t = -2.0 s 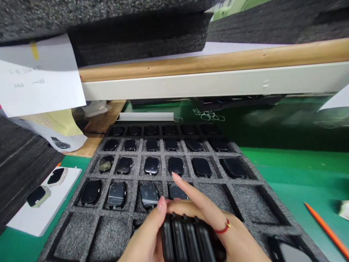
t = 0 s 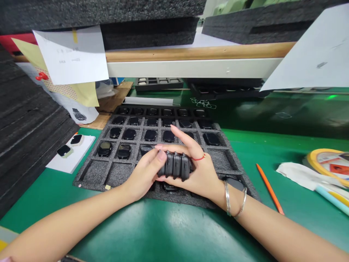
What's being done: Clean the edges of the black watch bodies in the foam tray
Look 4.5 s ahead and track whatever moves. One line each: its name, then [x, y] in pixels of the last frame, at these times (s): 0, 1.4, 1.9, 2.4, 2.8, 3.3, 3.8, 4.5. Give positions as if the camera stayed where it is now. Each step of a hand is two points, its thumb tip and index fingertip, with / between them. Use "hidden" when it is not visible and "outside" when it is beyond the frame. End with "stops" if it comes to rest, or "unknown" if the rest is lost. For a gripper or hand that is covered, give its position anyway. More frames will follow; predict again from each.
stack of black watch bodies: [174, 165] hidden hidden hidden [169, 173] [170, 172] [168, 172] [170, 173]
small white wipe: hidden hidden outside outside [178, 180] [210, 174] [239, 169] [283, 176]
large white cloth: [300, 175] [300, 175] [300, 175] [300, 175] [300, 175] [300, 175] [300, 175] [276, 150]
right hand: [157, 176]/[172, 126] outside outside outside [186, 181]/[182, 183] [184, 173]/[179, 178] [237, 170]/[239, 170] [283, 150]/[276, 153]

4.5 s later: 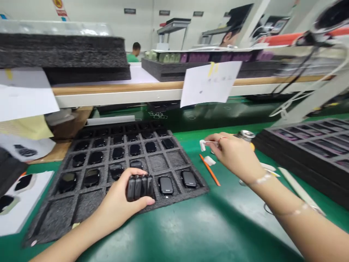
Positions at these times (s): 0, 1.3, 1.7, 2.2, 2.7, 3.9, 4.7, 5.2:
stack of black watch bodies: [140, 187] [139, 188] [138, 189] [137, 187] [136, 187] [136, 200] [136, 200] [138, 196]
large white cloth: [203, 145] [150, 177] [151, 193] [152, 177] [214, 161] [216, 173] stops
left hand: [151, 198]/[144, 177] [152, 198]/[143, 179] [151, 197]/[143, 177] [150, 194]/[143, 177] [151, 198]/[139, 174] [158, 227]/[139, 183] [159, 226]/[140, 181] [154, 201]/[134, 166]
right hand: [206, 145]/[204, 147] [147, 182]/[146, 186] [145, 186]/[146, 192] [145, 177]/[146, 182] [205, 148]/[211, 152] [124, 222]/[119, 165] [123, 217]/[119, 164] [199, 158]/[191, 151]

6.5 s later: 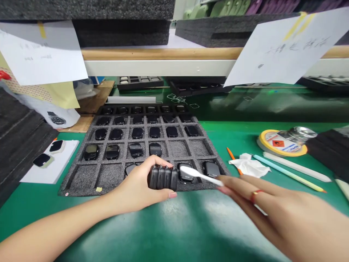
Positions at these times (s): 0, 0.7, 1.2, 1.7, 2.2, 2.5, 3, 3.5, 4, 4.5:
stack of black watch bodies: [164, 178] [162, 178] [163, 179] [162, 179] [162, 178] [159, 176] [158, 175] [158, 172] [159, 179] [164, 180]
yellow and white toothbrush: [210, 179] [184, 182] [194, 183] [187, 180] [252, 144] [263, 155] [326, 151] [273, 172] stops
left hand: [174, 195]/[168, 170] [175, 195]/[168, 170] [174, 195]/[167, 172] [174, 194]/[166, 170] [174, 194]/[166, 170] [171, 185]/[162, 165] [176, 184]/[162, 162] [174, 180]/[159, 153] [151, 166]/[164, 154] [145, 144]/[172, 159]
right hand: [220, 194]/[211, 185] [191, 186]/[191, 196] [194, 184]/[191, 192] [194, 178]/[197, 192] [243, 149]/[237, 154] [249, 160]/[249, 159] [320, 160]/[320, 151] [221, 165]/[225, 139] [141, 188]/[142, 127] [148, 190]/[154, 125]

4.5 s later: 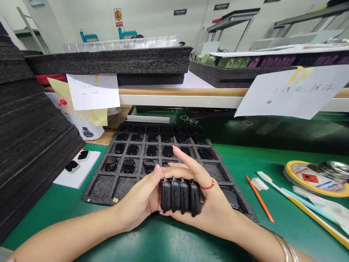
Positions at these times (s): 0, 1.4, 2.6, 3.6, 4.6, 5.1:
stack of black watch bodies: [181, 196] [170, 192] [173, 193] [171, 192] [170, 191] [173, 192]
blue-green gradient pen: [311, 208] [311, 208] [248, 154] [204, 185] [219, 185] [271, 177]
left hand: [167, 162]/[188, 179] [188, 208]/[174, 175] [191, 211]/[176, 186] stops
right hand: [164, 204]/[175, 148] [220, 180]/[215, 169] [216, 165]/[201, 160] [180, 190]/[178, 193] [179, 191]/[178, 196] [220, 172]/[218, 177]

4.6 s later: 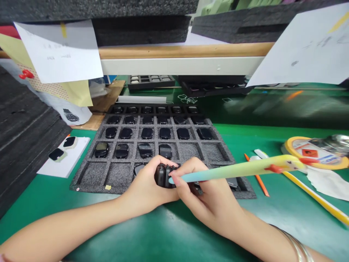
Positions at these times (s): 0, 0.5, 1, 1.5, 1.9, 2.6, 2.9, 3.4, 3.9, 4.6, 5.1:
blue-green gradient pen: [237, 170] hidden outside [298, 198] stops
orange pointed stick: [257, 176] [257, 176] [257, 176] [263, 171] [260, 174] [239, 215] [223, 225] [215, 226] [227, 223] [210, 228] [225, 236]
right hand: [177, 176]/[176, 182] [232, 152]/[229, 158] [300, 172]/[285, 160] [264, 172]/[269, 178] [258, 181]/[272, 185] [202, 199]/[192, 201] [199, 205]/[184, 208] [197, 207]/[179, 208] [205, 199]/[189, 198] [199, 207]/[182, 211] [208, 213]/[191, 217]

